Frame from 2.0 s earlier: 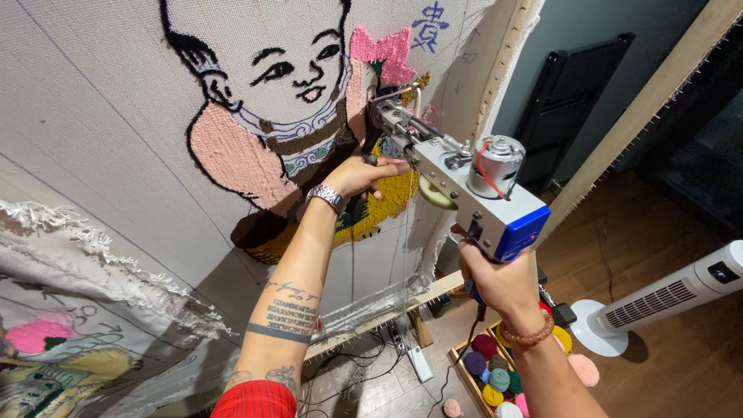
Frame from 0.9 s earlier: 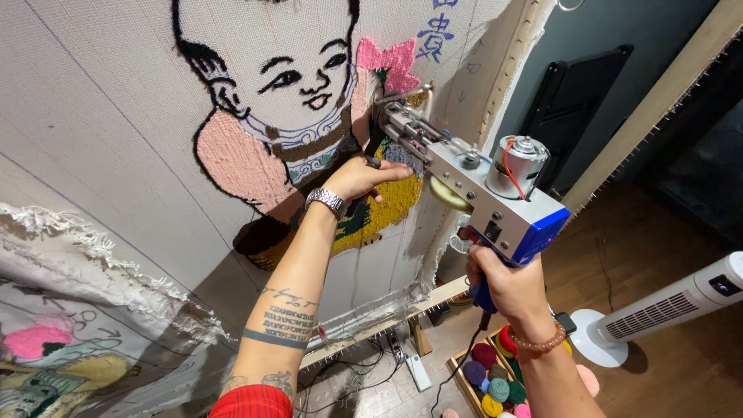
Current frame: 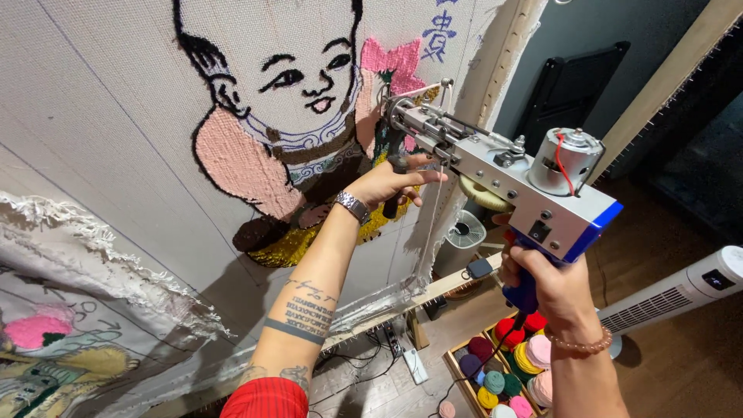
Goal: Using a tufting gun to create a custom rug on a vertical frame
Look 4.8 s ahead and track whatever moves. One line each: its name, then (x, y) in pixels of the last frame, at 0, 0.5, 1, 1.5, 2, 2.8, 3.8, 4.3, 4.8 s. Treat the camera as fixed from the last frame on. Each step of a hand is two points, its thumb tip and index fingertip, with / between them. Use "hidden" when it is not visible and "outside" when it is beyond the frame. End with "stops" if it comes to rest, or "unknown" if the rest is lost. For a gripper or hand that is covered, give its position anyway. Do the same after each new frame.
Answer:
silver and blue tufting gun: (517, 186) (556, 207) (529, 195) (468, 192) (479, 190) (490, 172) (549, 202) (527, 182) (481, 179)
left hand: (433, 179)/(435, 161) (459, 194)/(461, 196) (441, 198)/(443, 197) (417, 173)/(411, 167) (419, 172)/(414, 164) (417, 159)/(416, 147) (454, 206)/(457, 207) (443, 193)/(440, 189) (427, 168)/(419, 160)
right hand: (510, 249)/(512, 249) (559, 276)/(557, 263) (529, 259)/(528, 252) (471, 236)/(487, 244) (472, 242)/(468, 246) (480, 227)/(481, 233) (556, 269)/(552, 239) (527, 245)/(531, 241) (484, 236)/(488, 240)

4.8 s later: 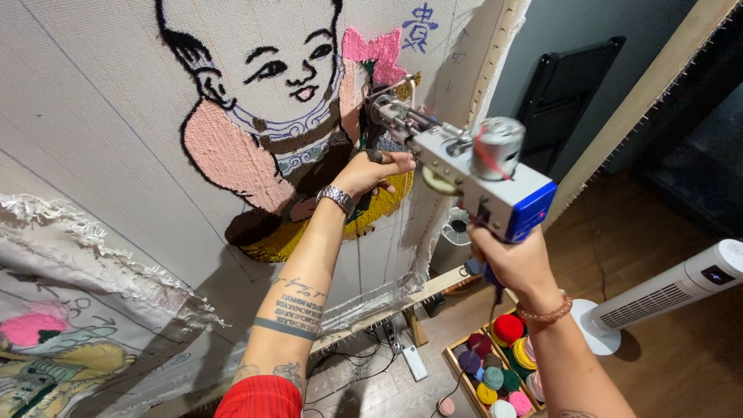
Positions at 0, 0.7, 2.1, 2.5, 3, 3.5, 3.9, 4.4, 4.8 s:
silver and blue tufting gun: (467, 172) (474, 167) (556, 194) (519, 183) (486, 173) (471, 182) (468, 175) (470, 175) (473, 171)
left hand: (415, 163)/(409, 155) (413, 155)/(408, 144) (452, 192)/(457, 189) (434, 202)/(435, 200) (426, 173)/(425, 170) (409, 165)/(405, 161) (406, 160)/(406, 152) (408, 154)/(406, 148) (409, 150)/(407, 142)
right hand: (468, 227)/(471, 232) (467, 220)/(469, 228) (554, 259)/(552, 247) (523, 248)/(514, 228) (482, 237)/(486, 236) (462, 235)/(466, 263) (461, 225)/(464, 254) (464, 223)/(468, 249) (465, 220)/(467, 245)

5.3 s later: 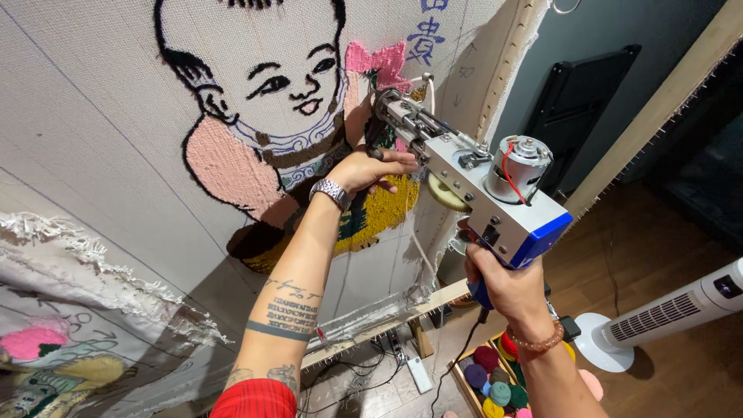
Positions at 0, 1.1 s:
silver and blue tufting gun: (481, 194) (556, 210)
left hand: (412, 168)/(412, 158) (454, 191)/(461, 183)
right hand: (466, 247)/(469, 281) (558, 283)/(553, 292)

